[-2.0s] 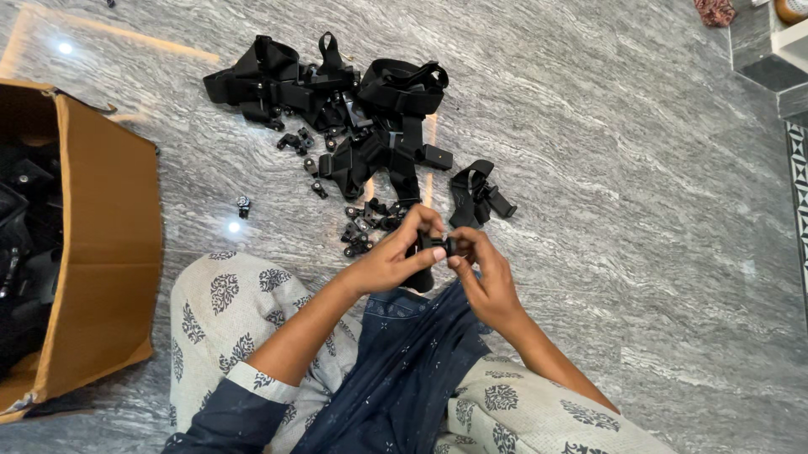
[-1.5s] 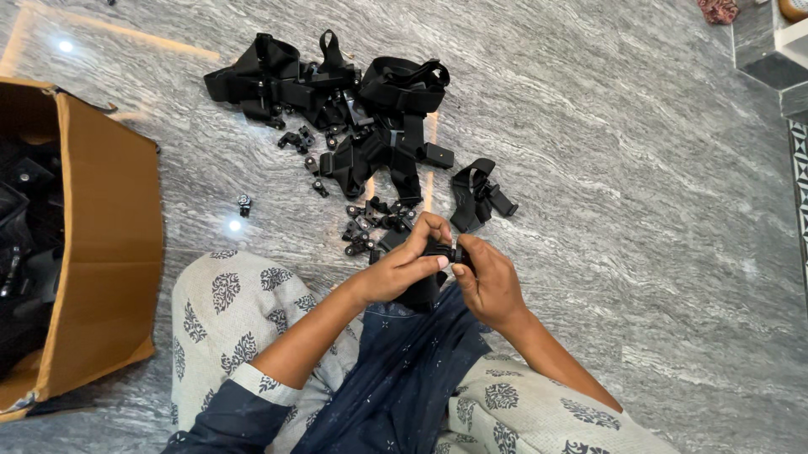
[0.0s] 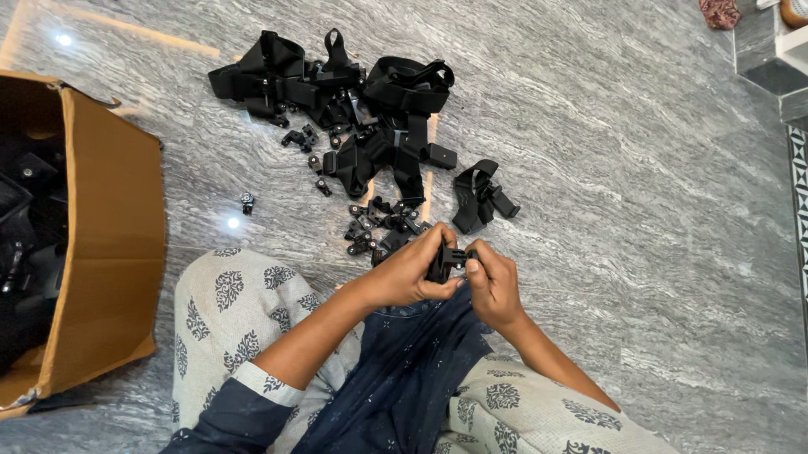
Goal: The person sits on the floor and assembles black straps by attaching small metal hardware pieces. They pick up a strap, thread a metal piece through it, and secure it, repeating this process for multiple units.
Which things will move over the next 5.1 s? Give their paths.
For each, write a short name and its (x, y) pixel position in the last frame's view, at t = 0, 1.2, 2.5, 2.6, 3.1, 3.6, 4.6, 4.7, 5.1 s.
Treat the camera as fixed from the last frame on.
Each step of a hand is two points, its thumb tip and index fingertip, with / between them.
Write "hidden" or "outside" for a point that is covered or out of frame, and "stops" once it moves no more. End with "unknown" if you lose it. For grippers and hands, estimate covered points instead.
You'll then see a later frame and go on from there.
black head strap with mount: (432, 265) (339, 198) hidden hidden hidden hidden hidden hidden hidden
small black mount connector: (468, 257) (461, 246) (452, 257) (450, 258) (448, 265) (443, 259) (450, 231) (452, 223) (454, 222)
small black connector with metal nut: (323, 187) hidden hidden hidden hidden hidden (409, 210) (412, 211) (416, 217)
left hand: (459, 284)/(453, 245) (296, 158)/(321, 158) (320, 171)/(323, 145) (329, 186)/(322, 155) (347, 204)/(337, 186) (430, 244)/(433, 246) (406, 212)/(418, 200) (410, 216)/(420, 201) (417, 228)/(417, 214)
right hand: (468, 258)/(470, 268) (450, 255)/(455, 232) (441, 260)/(439, 255) (438, 262)/(437, 257) (434, 269)/(431, 264) (430, 267)/(430, 250) (449, 239)/(454, 216) (454, 237)/(461, 204) (452, 234)/(464, 211)

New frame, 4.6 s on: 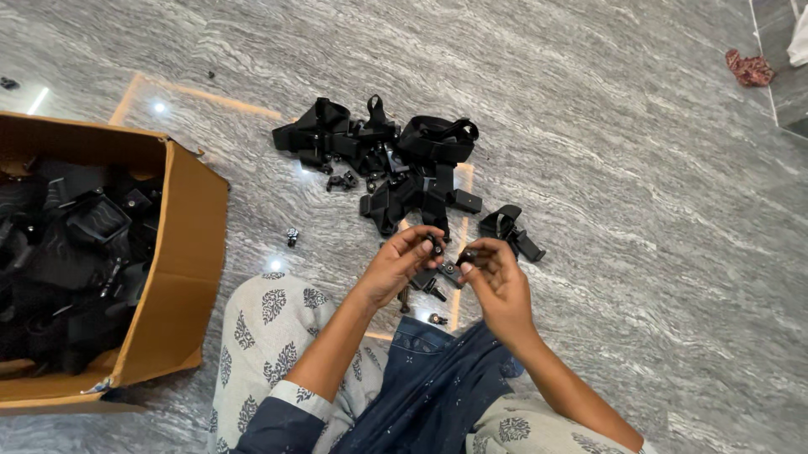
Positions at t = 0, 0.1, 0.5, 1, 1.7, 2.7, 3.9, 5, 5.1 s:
small black connector with metal nut: (433, 245) (435, 245) (440, 251) (445, 255) (447, 256) (449, 254) (448, 260) (448, 253) (445, 249)
left hand: (428, 244)/(440, 234) (431, 247)/(441, 235) (439, 259)/(439, 247) (444, 263)/(443, 253) (445, 268)/(442, 256) (445, 260)/(447, 254) (436, 245)/(453, 257) (453, 266)/(456, 258) (450, 262)/(453, 252)
right hand: (465, 266)/(470, 246) (471, 265)/(476, 235) (469, 262)/(480, 242) (471, 260)/(472, 238) (460, 268)/(458, 247) (459, 268)/(457, 247) (470, 259)/(472, 250) (479, 252)/(471, 253) (480, 253)/(473, 246)

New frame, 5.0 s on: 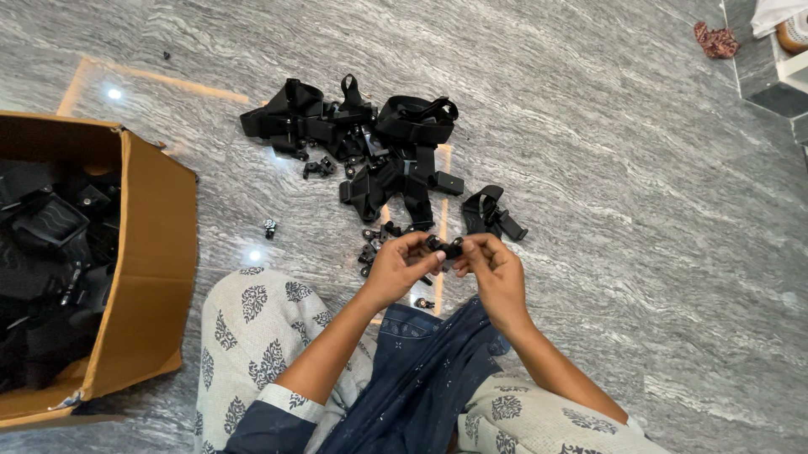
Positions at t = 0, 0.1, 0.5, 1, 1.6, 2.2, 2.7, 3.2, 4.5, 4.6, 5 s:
left hand: (440, 256)/(442, 248) (437, 253)/(439, 242) (441, 254)/(441, 240) (433, 250)/(438, 235) (442, 258)/(444, 244) (446, 268)/(440, 245) (442, 268)/(435, 251) (437, 252)/(431, 222) (439, 254)/(436, 228) (437, 254)/(435, 228) (435, 249)/(434, 236)
right hand: (467, 242)/(458, 243) (468, 244)/(460, 236) (460, 250)/(459, 236) (454, 255)/(451, 236) (460, 253)/(456, 236) (462, 250)/(451, 241) (451, 262)/(449, 242) (447, 267)/(450, 237) (454, 261)/(456, 243) (454, 262)/(457, 245) (446, 263)/(457, 245)

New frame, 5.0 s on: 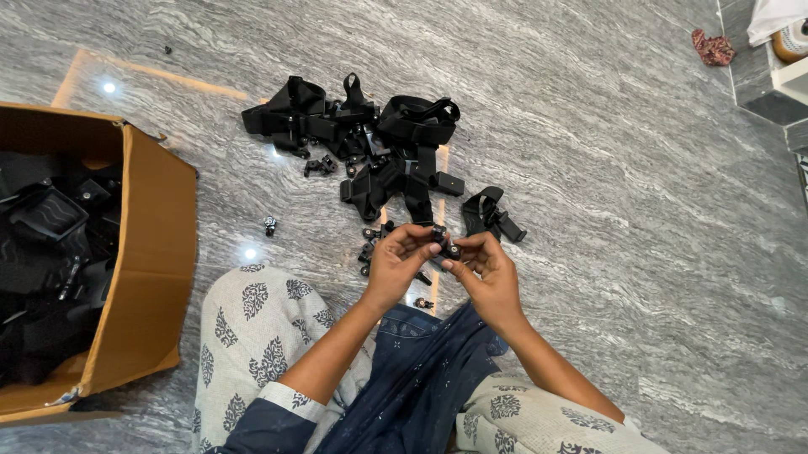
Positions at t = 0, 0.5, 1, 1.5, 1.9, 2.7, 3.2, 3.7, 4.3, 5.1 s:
small black connector with metal nut: (438, 235) (443, 242) (441, 244) (441, 248) (443, 252) (444, 250) (430, 233) (432, 236) (430, 234) (432, 240)
left hand: (434, 248)/(433, 234) (444, 255)/(445, 229) (444, 257)/(446, 227) (444, 258)/(442, 222) (450, 263)/(443, 227) (444, 259)/(432, 229) (431, 244)/(430, 219) (434, 248)/(431, 226) stops
right hand: (446, 261)/(456, 244) (454, 255)/(459, 239) (452, 254)/(457, 236) (452, 253)/(453, 239) (459, 254)/(458, 238) (456, 247)/(455, 239) (454, 250)/(448, 231) (448, 258)/(450, 251) stops

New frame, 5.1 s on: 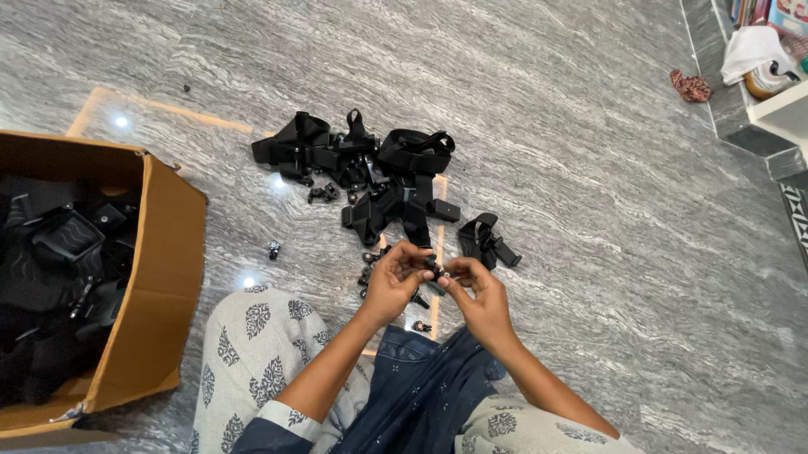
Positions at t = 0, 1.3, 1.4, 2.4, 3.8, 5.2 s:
right hand: (441, 281)/(445, 269) (435, 285)/(441, 273) (439, 282)/(437, 272) (440, 283)/(446, 275) (456, 271)/(451, 262) (442, 276)/(446, 276)

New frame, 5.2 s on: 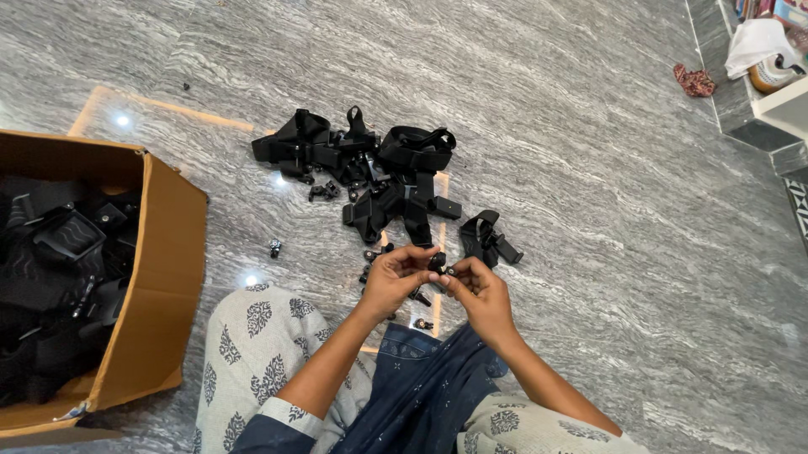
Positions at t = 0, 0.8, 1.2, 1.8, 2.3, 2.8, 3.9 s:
left hand: (434, 276)/(436, 253) (431, 271)/(434, 249) (434, 268)/(439, 248) (432, 268)/(428, 259) stops

